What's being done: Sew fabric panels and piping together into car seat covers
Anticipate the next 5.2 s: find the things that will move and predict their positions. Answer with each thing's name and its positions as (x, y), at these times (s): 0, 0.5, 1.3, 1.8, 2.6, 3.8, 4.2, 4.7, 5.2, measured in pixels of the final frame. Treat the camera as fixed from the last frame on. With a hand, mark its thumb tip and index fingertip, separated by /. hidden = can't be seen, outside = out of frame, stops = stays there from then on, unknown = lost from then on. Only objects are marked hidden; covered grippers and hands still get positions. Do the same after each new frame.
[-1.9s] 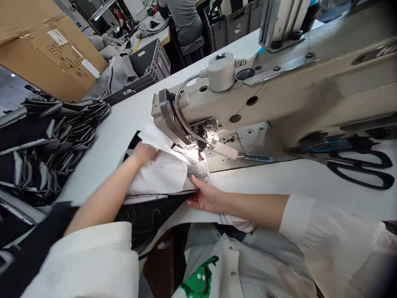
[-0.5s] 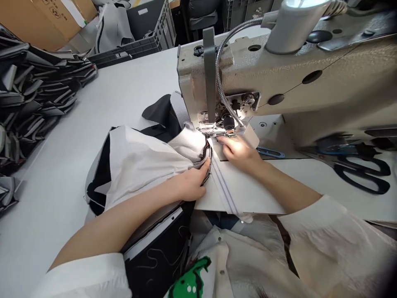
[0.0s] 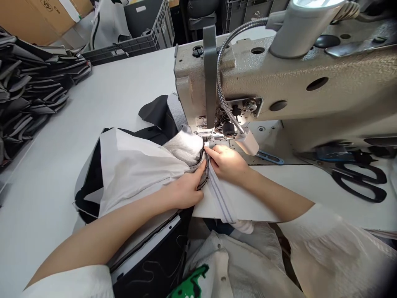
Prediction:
black seat cover with orange stripe and white lining: (143, 175) (144, 167) (144, 170) (147, 167) (148, 169) (154, 170) (156, 170) (159, 171) (160, 165)
left hand: (198, 191)/(203, 158) (202, 178)/(204, 149) (199, 181)/(205, 156) (202, 181)/(203, 156) (205, 179)/(204, 160) unknown
right hand: (211, 159)/(205, 149) (206, 162)/(215, 166) (209, 157)/(204, 149) (215, 150)/(212, 147) (214, 152)/(209, 146) (214, 149)/(211, 146) (214, 149)/(211, 148) (210, 151)/(206, 146) (214, 149)/(207, 143)

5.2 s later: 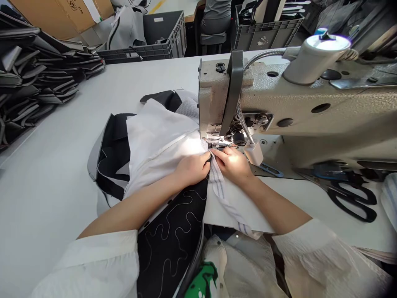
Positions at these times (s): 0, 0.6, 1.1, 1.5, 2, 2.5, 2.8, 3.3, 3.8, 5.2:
black seat cover with orange stripe and white lining: (164, 166) (160, 154) (157, 157) (166, 171) (167, 166) (163, 164) (164, 165) (167, 155) (165, 157) (134, 175)
long white striped fabric strip: (223, 197) (233, 216) (236, 207) (230, 206) (230, 205) (232, 199) (239, 202) (245, 208) (245, 208) (241, 242)
blue thread snips: (270, 171) (270, 171) (270, 171) (270, 171) (270, 171) (270, 171) (270, 171) (270, 171) (270, 171) (258, 165)
left hand: (207, 163)/(211, 157) (189, 187)/(190, 185) (198, 169)/(202, 164) (210, 172)/(215, 170) (210, 161)/(214, 167) (205, 163)/(208, 160) (204, 166)/(207, 163) (204, 155)/(207, 155) (204, 156)/(207, 157) (185, 196)/(191, 185)
right hand: (217, 156)/(212, 150) (197, 194)/(192, 191) (219, 169)/(211, 170) (215, 161)/(209, 154) (216, 157)/(213, 154) (216, 157)/(214, 158) (214, 159)/(210, 158) (216, 160)/(211, 152) (217, 162)/(209, 153) (266, 169)/(258, 159)

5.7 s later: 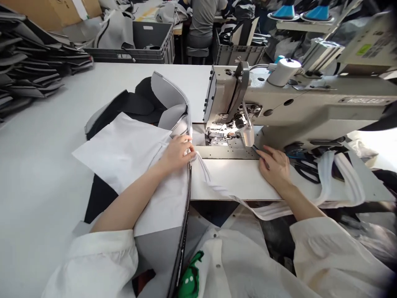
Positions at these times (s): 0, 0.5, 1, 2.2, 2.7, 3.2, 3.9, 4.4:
black seat cover with orange stripe and white lining: (144, 161) (139, 159) (143, 170) (141, 159) (153, 179) (70, 138) (134, 107) (97, 198)
large black-handled scissors: (305, 168) (304, 171) (287, 180) (262, 175) (290, 164) stops
blue thread snips: (258, 151) (247, 152) stops
left hand: (193, 154)/(192, 154) (196, 170)/(193, 167) (196, 170)/(192, 163) (195, 156)/(196, 153) (174, 164)/(165, 144) (141, 127)/(136, 123) (134, 143)/(134, 139) (56, 166)/(44, 161)
right hand: (262, 160)/(257, 152) (317, 178)/(313, 166) (290, 190)/(284, 171) (271, 178)/(261, 167) (220, 179)/(211, 177) (192, 174)/(185, 178) (192, 173)/(185, 176) (193, 176)/(190, 182)

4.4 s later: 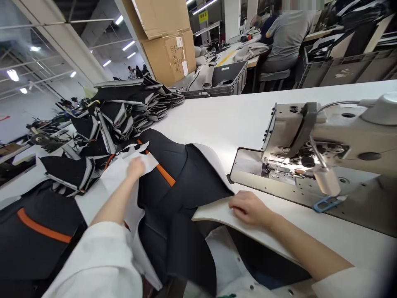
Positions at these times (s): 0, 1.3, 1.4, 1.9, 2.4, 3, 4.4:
black seat cover with orange stripe and white lining: (161, 190) (173, 197) (173, 200) (181, 208) (180, 201) (188, 207) (199, 208)
left hand: (151, 162)/(148, 158) (208, 177)/(211, 165) (211, 189)/(215, 174) (209, 177)/(210, 166) (195, 158)/(197, 154) (227, 208)/(229, 187) (233, 193)/(235, 179)
right hand: (236, 205)/(231, 209) (213, 249)/(212, 247) (221, 262)/(216, 256) (232, 210)/(222, 200) (230, 209)/(220, 197) (221, 164)/(225, 155) (232, 219)/(237, 198)

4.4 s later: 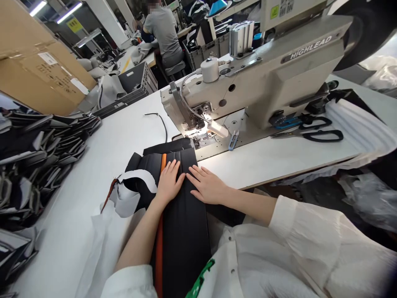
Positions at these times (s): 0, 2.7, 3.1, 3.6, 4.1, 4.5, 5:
black seat cover with orange stripe and white lining: (166, 207) (190, 214) (190, 214) (190, 214) (190, 214) (190, 214) (142, 169)
grey curved fabric panel: hidden (146, 201) (158, 206) (164, 209) (176, 213) (178, 211) (179, 211)
right hand: (191, 193)/(188, 175) (157, 184)/(156, 191) (162, 182)/(157, 186) (176, 181)/(174, 178) (188, 202)/(190, 197) (202, 207)/(190, 203) (192, 195)/(184, 190)

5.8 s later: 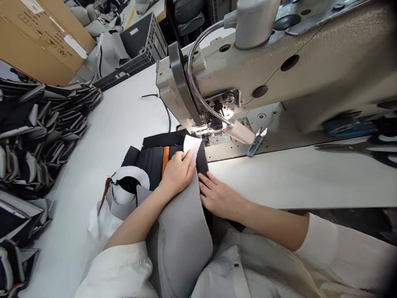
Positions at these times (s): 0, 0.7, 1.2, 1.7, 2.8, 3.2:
black seat cover with orange stripe and white lining: (152, 166) (155, 168) (155, 167) (159, 166) (162, 166) (162, 165)
grey curved fabric panel: (183, 228) (184, 227) (186, 227) (191, 225) (197, 229) (199, 225)
left hand: (192, 163)/(190, 150) (200, 159)/(203, 154) (202, 158)/(205, 150) (205, 157)/(206, 145) (206, 164)/(207, 154) (207, 159)/(207, 152)
right hand: (201, 195)/(198, 191) (208, 199)/(205, 197) (206, 207)/(199, 196) (211, 205)/(204, 195) (216, 218)/(209, 209) (219, 211)/(212, 205)

